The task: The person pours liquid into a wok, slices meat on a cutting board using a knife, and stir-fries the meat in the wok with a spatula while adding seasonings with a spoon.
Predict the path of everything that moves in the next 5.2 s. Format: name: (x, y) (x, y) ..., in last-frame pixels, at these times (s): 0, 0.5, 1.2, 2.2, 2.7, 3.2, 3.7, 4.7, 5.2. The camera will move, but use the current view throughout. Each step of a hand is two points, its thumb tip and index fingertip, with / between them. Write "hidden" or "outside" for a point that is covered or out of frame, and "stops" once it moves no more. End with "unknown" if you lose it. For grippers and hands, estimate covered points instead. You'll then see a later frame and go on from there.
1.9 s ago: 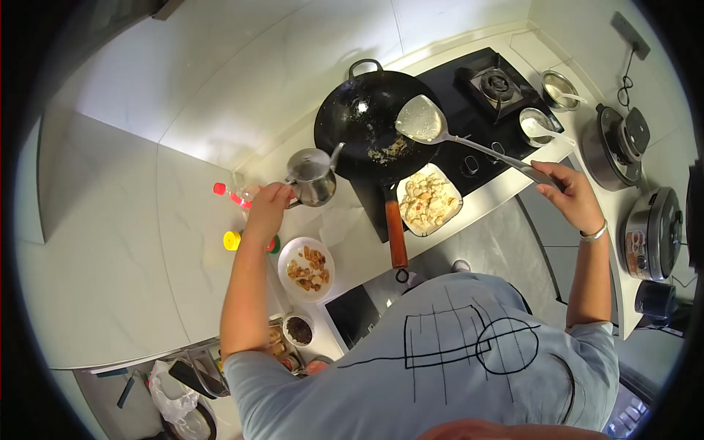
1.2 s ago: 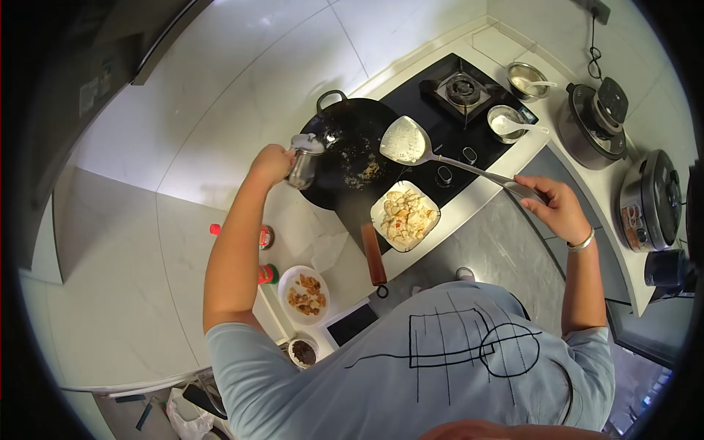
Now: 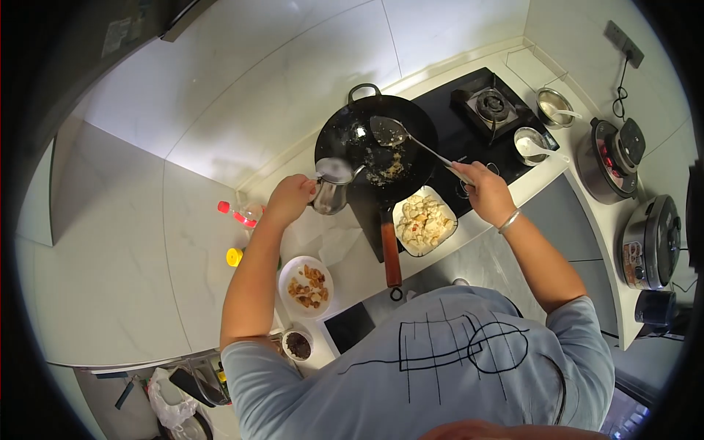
steel oil pot with spout: (331, 185) (333, 175) (291, 205) (304, 218) stops
long metal spatula: (420, 144) (409, 161) (404, 184) stops
left hand: (313, 181)/(309, 193) (311, 173)/(310, 185) (272, 225)/(279, 228) (333, 267)/(316, 262) (442, 429)/(436, 430) outside outside outside outside
right hand: (471, 189)/(457, 166) (453, 199)/(438, 185) (467, 186)/(459, 184) (473, 267)/(466, 256) (433, 352)/(426, 352) outside outside outside outside

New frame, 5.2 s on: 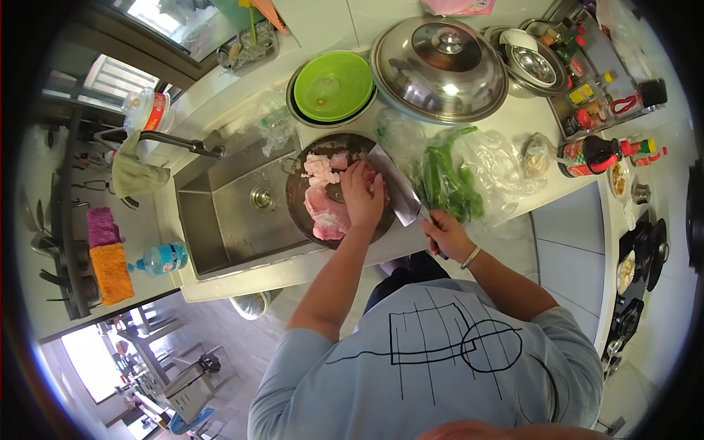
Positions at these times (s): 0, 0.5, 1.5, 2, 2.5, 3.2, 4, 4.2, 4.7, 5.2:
cleaver with black handle: (399, 189) (386, 207) (629, 257) (670, 273) (674, 269) (680, 267) (684, 249) hidden hidden (673, 309)
heap of diced pork: (373, 184) (361, 184) (625, 204) (656, 251) (649, 254) stops
left hand: (378, 178)/(364, 162) (373, 180)/(355, 168) (641, 226)/(645, 213) (673, 252)/(668, 257) (678, 220)/(673, 217) (387, 205)/(380, 202) (398, 162)/(397, 160) (531, 168)/(530, 163) (675, 254)/(677, 252) (664, 258)/(665, 255)
right hand: (421, 225)/(425, 229) (403, 232)/(407, 240) (630, 279)/(625, 282) (666, 283)/(664, 285) (666, 285)/(666, 281) (674, 270)/(673, 268) (685, 266)/(684, 259) unknown

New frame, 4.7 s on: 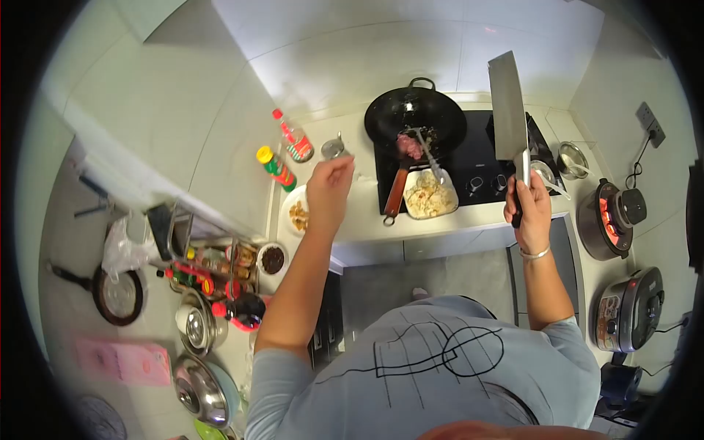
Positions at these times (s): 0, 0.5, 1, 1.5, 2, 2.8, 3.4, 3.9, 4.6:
long metal spatula: (428, 153) (428, 153) (428, 153) (428, 153) (428, 153) (428, 153) (428, 153) (428, 153) (431, 137)
cleaver with black handle: (509, 115) (479, 103) (249, 332) outside outside outside hidden hidden hidden
heap of diced pork: (409, 145) (409, 145) (409, 145) (409, 145) (409, 145) (409, 145) (409, 145) (409, 145) (405, 130)
left hand: (350, 169)/(348, 159) (395, 139)/(394, 132) (318, 392)/(312, 389) outside outside (261, 430)/(255, 425) (324, 291)/(321, 280) (295, 238)/(293, 230) (310, 216)/(310, 208)
right hand: (519, 182)/(514, 173) (506, 151)/(499, 142) (308, 341)/(289, 336) outside outside unknown

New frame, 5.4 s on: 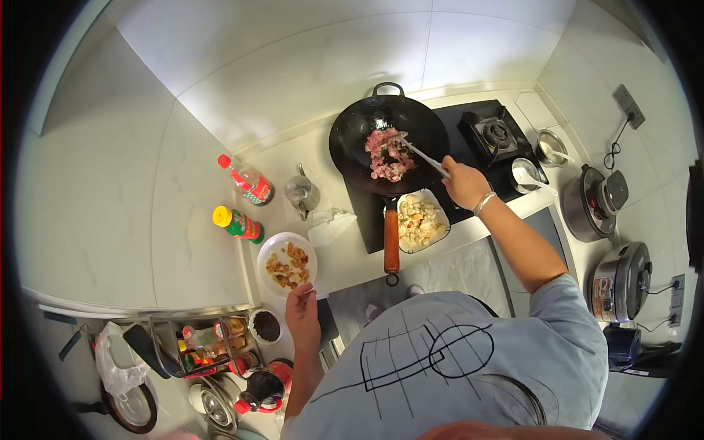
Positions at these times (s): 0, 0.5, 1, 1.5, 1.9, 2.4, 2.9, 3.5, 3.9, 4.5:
long metal spatula: (421, 155) (446, 170) (415, 157) (419, 158) (440, 167) (428, 130) (410, 142) (405, 134) (421, 145) (420, 144)
left hand: (312, 295)/(310, 286) (313, 300)/(311, 292) (315, 302)/(313, 293) (314, 300)/(311, 292) (308, 305)/(305, 296) (311, 305)/(307, 297) (305, 313)/(300, 306) (309, 307)/(306, 300) (308, 307)/(304, 300) (304, 309)/(300, 301)
right hand: (446, 179)/(447, 168) (490, 203)/(487, 187) (444, 184)/(443, 173) (448, 179)/(448, 167) (484, 191)/(479, 175) (444, 123)/(446, 118) (422, 124)/(416, 120) (416, 115)/(417, 115) (420, 128)/(425, 116) (416, 127)/(421, 116)

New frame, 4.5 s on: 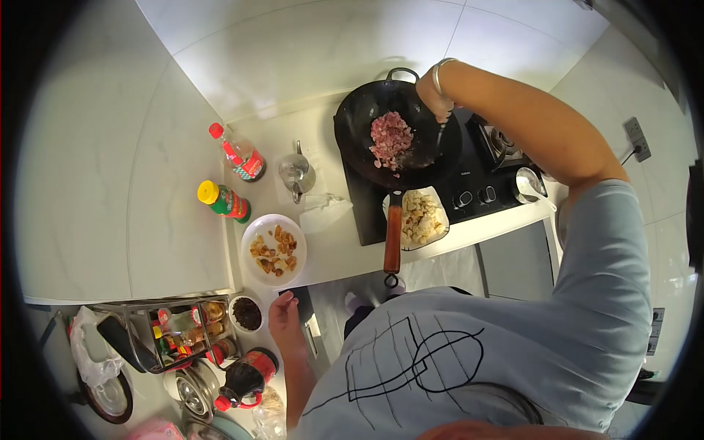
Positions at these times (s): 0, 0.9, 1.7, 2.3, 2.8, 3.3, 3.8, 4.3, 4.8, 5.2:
long metal spatula: (439, 140) (428, 136) (443, 131) (418, 133) (424, 143) (415, 140) (412, 146) (413, 146) stops
right hand: (440, 123)/(446, 111) (436, 124)/(442, 109) (454, 119)/(466, 108) (436, 124)/(457, 116) (434, 133)/(454, 122) (430, 132)/(446, 117) (433, 138)/(446, 122) (435, 138)/(445, 120) (439, 141)/(444, 123) (440, 141)/(447, 122)

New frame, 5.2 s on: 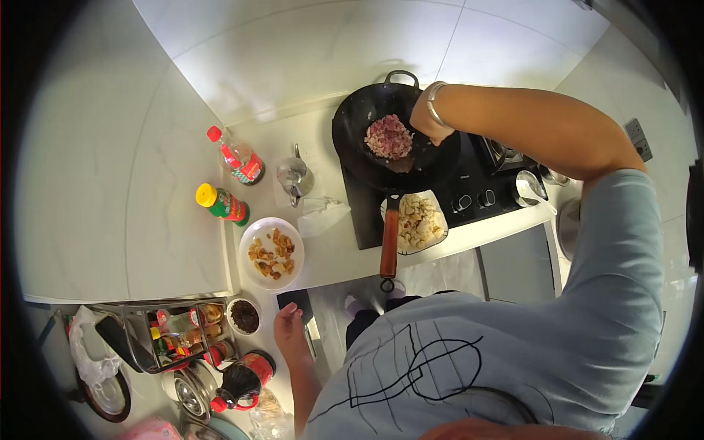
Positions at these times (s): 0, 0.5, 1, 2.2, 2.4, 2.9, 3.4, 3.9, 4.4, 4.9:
long metal spatula: (412, 154) (412, 156) (411, 131) (423, 144) (424, 122) (418, 116) (448, 181) (436, 159) (457, 178) (431, 163)
heap of diced pork: (388, 137) (388, 139) (388, 135) (381, 140) (383, 127) (388, 149) (407, 162) (397, 136) (402, 137) (404, 149)
left hand: (297, 315)/(293, 307) (297, 317)/(291, 308) (298, 319)/(294, 311) (300, 312)/(296, 303) (298, 310)/(295, 302) (300, 317)/(295, 308) (305, 305)/(301, 296) (303, 307)/(299, 298) (300, 307)/(296, 298) (305, 303)/(301, 294)
right hand: (437, 144)/(444, 125) (438, 149)/(446, 132) (430, 132)/(436, 123) (452, 145)/(460, 142) (456, 135)/(453, 124) (455, 115)/(459, 106) (482, 205)/(481, 193) (464, 185)/(473, 175) (489, 205)/(497, 195) (455, 187)/(462, 179)

